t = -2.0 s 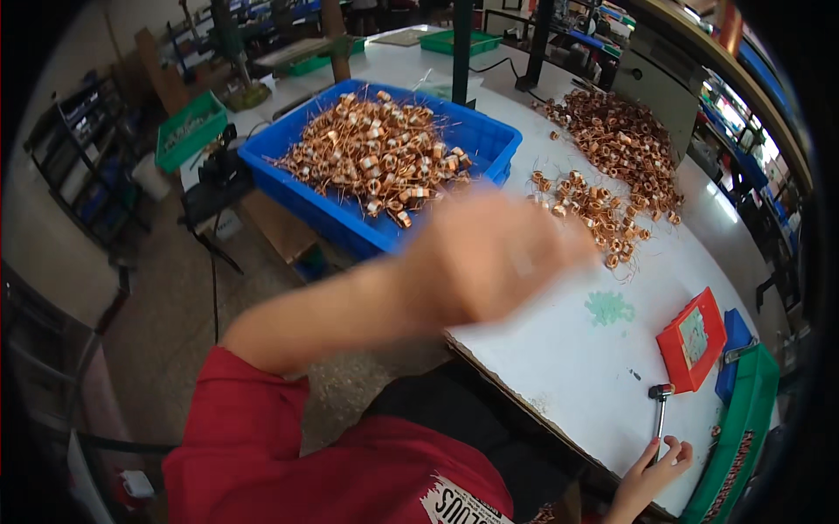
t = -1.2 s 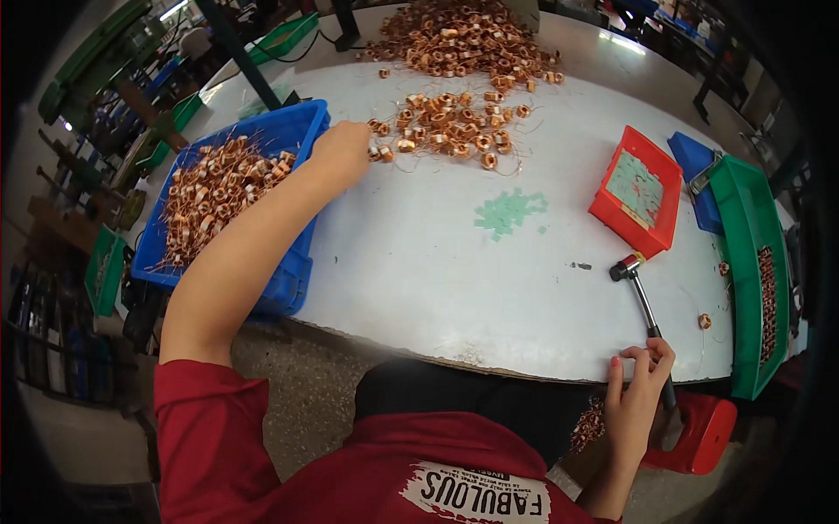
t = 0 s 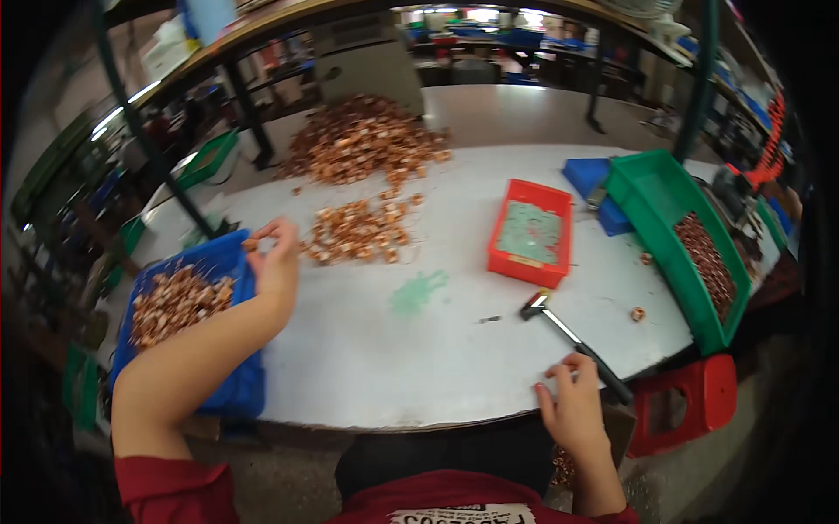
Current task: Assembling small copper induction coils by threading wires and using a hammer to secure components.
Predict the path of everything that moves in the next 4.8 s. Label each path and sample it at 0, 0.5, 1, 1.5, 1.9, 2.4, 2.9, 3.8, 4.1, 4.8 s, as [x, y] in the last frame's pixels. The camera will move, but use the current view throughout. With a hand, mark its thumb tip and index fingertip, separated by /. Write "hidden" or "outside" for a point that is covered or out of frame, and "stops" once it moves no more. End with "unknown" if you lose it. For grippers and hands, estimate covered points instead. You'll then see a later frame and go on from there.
copper wire ring coil: [249, 244] [268, 278] [289, 310] [310, 341] [315, 346] [310, 352] [357, 393] [461, 462] [459, 481] [431, 444]
left hand: [249, 247]/[252, 246] [268, 270]/[281, 263] [258, 270]/[264, 258] [278, 285]/[277, 275] [311, 331]/[304, 327] [314, 370]/[308, 362] [453, 508]/[455, 488] [457, 473]/[476, 460] [453, 487]/[478, 478] [419, 448]/[438, 423]

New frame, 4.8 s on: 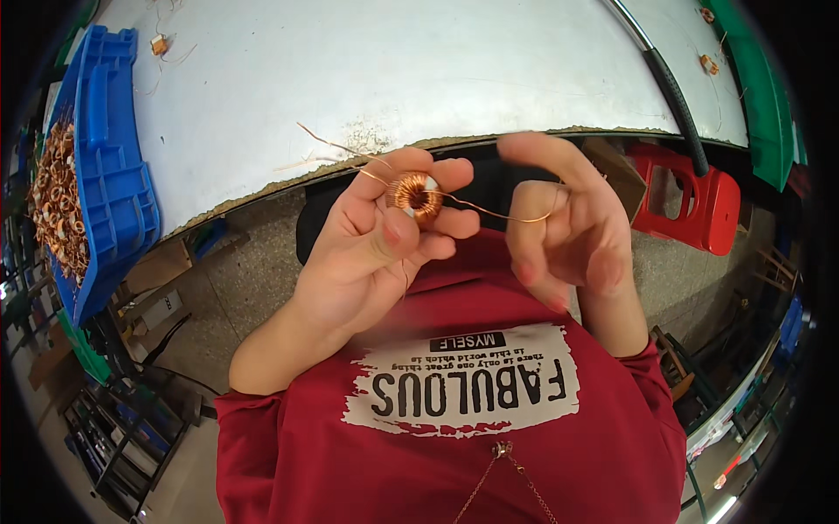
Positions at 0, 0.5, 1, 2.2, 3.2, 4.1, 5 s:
copper wire ring coil: [416, 196] [412, 175] [418, 186] [446, 230] [367, 186] [326, 157] [431, 165]
left hand: [390, 209]/[422, 145] [398, 183]/[420, 136] [404, 193]/[423, 122] [453, 249]/[424, 114] [392, 202]/[394, 117] [325, 158]/[313, 110] [434, 181]/[441, 149]
right hand: [582, 244]/[508, 195] [548, 288]/[494, 252] [453, 297]/[448, 274] [457, 77]/[469, 145] [468, 162]/[445, 155] [428, 217]/[408, 209] [453, 131]/[447, 172]

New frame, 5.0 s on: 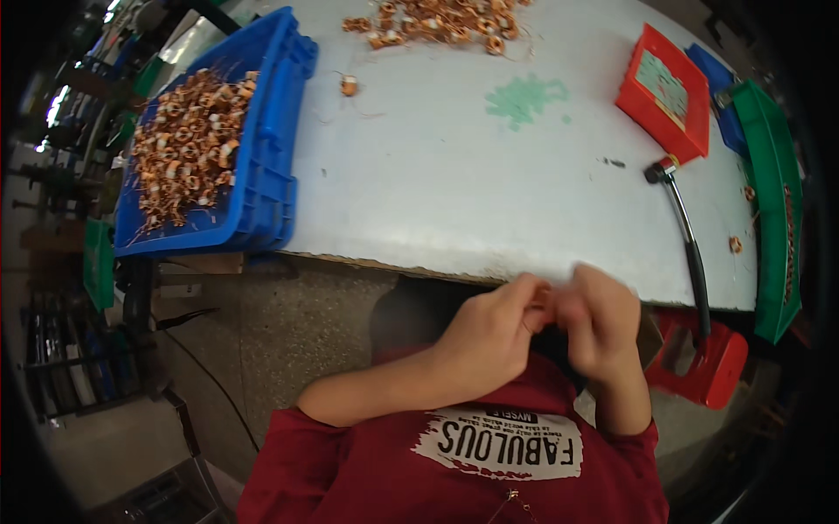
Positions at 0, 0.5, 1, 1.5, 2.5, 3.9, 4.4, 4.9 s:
small mallet with black grip: [688, 237] [688, 237] [688, 237] [688, 237] [688, 237] [693, 232] [632, 280] [600, 268]
copper wire ring coil: [540, 301] [494, 331] [482, 292] [514, 288] [533, 292] [471, 260] [463, 289] [473, 264]
small pale green spacer: [566, 119] [566, 119] hidden hidden [530, 292] hidden hidden hidden
left hand: [534, 311]/[547, 292] [502, 333]/[506, 327] [495, 299]/[508, 298] [507, 307]/[532, 300] [524, 315]/[545, 313] [473, 268]/[492, 274] [458, 306]/[475, 299] [473, 287]/[474, 275]
right hand: [567, 288]/[551, 310] [697, 156]/[684, 167] [581, 131]/[584, 127] [587, 145]/[591, 136] [558, 306]/[549, 299] [693, 257]/[702, 239] [620, 321]/[623, 316] [585, 298]/[603, 305]

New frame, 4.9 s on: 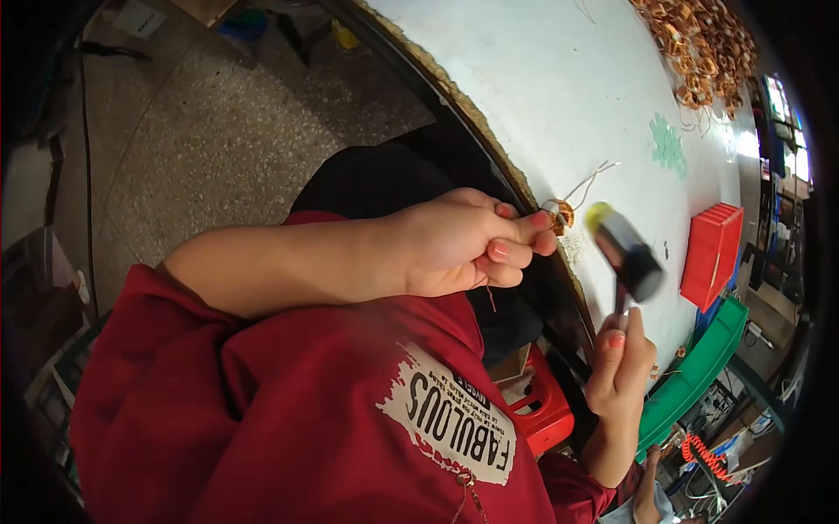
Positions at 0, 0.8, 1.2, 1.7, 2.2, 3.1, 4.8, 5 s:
small mallet with black grip: [620, 312] [645, 311] [678, 302] [665, 316] [648, 319] [644, 324] [638, 315] [635, 324]
left hand: [528, 234]/[553, 228] [553, 220]/[556, 235] [547, 235]/[543, 240] [755, 205]/[783, 232] unknown
right hand: [607, 330]/[600, 341] [622, 323]/[617, 326] [653, 318]/[635, 325] [653, 330]/[634, 344] [638, 334]/[625, 348] [634, 335]/[623, 347] [625, 333]/[620, 341] [621, 337]/[617, 345]

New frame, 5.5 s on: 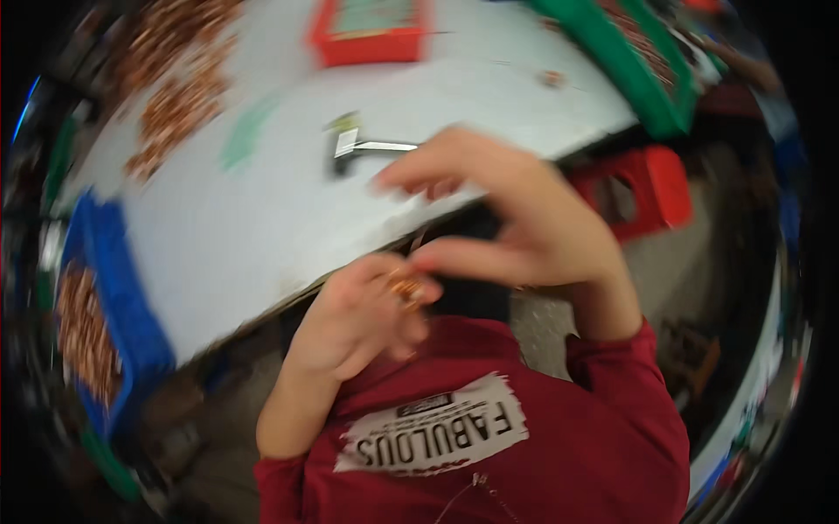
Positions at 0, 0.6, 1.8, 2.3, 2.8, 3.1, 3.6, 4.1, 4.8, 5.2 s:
copper wire ring coil: [405, 291] [493, 279] [456, 326] [386, 257] [375, 265] [372, 268] [372, 269] [398, 309] [318, 299] [332, 322]
left hand: [389, 299]/[407, 262] [458, 259]/[489, 243] [429, 320]/[457, 294] [350, 258]/[380, 221] [351, 276]/[372, 240] [352, 278]/[366, 244] [368, 278]/[367, 236] [402, 324]/[377, 283] [303, 307]/[299, 274] [285, 322]/[304, 280]
right hand: [436, 245]/[402, 184] [524, 248]/[516, 247] [418, 233]/[450, 278] [394, 346]/[403, 313] [412, 308]/[421, 328] [433, 317]/[426, 318] [421, 330]/[405, 275] [425, 192]/[418, 242] [365, 307]/[374, 304] [393, 300]/[395, 301]

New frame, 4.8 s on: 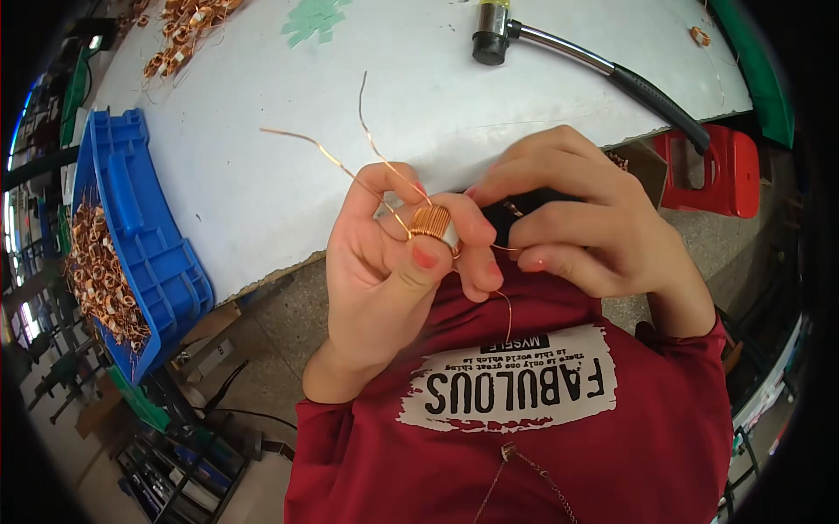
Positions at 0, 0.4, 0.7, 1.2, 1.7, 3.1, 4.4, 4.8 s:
copper wire ring coil: [434, 229] [446, 261] [392, 195] [497, 241] [470, 219] [425, 206] [433, 207] [442, 192]
small pale green spacer: hidden hidden hidden hidden hidden [441, 214] hidden [458, 198]
left hand: [440, 253]/[415, 192] [415, 283]/[426, 202] [394, 203]/[385, 148] [514, 240]/[497, 170] [476, 248]/[481, 236] [426, 234]/[453, 197] [443, 245]/[462, 223] [447, 239]/[465, 209]
right hand: [523, 254]/[521, 245] [533, 239]/[535, 240] [483, 282]/[480, 280] [510, 224]/[496, 228] [548, 26]/[547, 55] [466, 224]/[444, 215] [465, 210]/[432, 218] [479, 203]/[447, 196]

